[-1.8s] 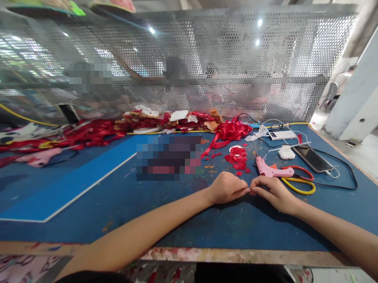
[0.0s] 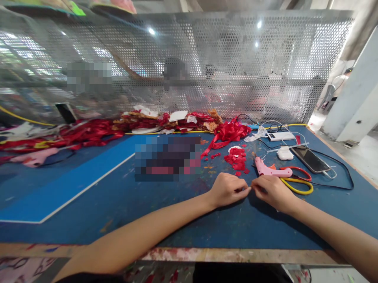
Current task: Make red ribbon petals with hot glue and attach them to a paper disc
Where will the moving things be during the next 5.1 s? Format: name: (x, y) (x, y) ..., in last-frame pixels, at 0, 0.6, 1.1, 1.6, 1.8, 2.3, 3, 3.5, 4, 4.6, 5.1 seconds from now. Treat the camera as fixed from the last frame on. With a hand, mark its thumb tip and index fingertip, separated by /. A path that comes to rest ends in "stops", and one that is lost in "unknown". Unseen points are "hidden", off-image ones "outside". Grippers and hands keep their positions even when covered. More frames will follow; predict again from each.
pink hot glue gun: (266, 170) (266, 170) (266, 170) (266, 170) (266, 170) (266, 170) (266, 170) (266, 170) (264, 170) (261, 179) (260, 183)
small red ribbon piece: (250, 187) (252, 191) (246, 171) (247, 172) (248, 171) (248, 171) (248, 171) (248, 171) (239, 173) (236, 165) (237, 166)
left hand: (251, 187)/(243, 193) (251, 191)/(244, 193) (244, 173)/(247, 176) (244, 174)/(249, 176) (245, 177)/(250, 178) (250, 188)/(243, 189) outside (277, 208)/(271, 214) (239, 173)/(238, 175) (238, 166)/(234, 164) (238, 166)/(232, 160)
right hand: (256, 186)/(253, 191) (255, 188)/(254, 193) (251, 194)/(254, 197) (304, 196)/(325, 203) (371, 226)/(345, 215) (346, 212)/(324, 201) (321, 194)/(288, 182) (281, 158)/(283, 160) (277, 174)/(269, 170) (265, 179)/(260, 174) (264, 182)/(262, 182)

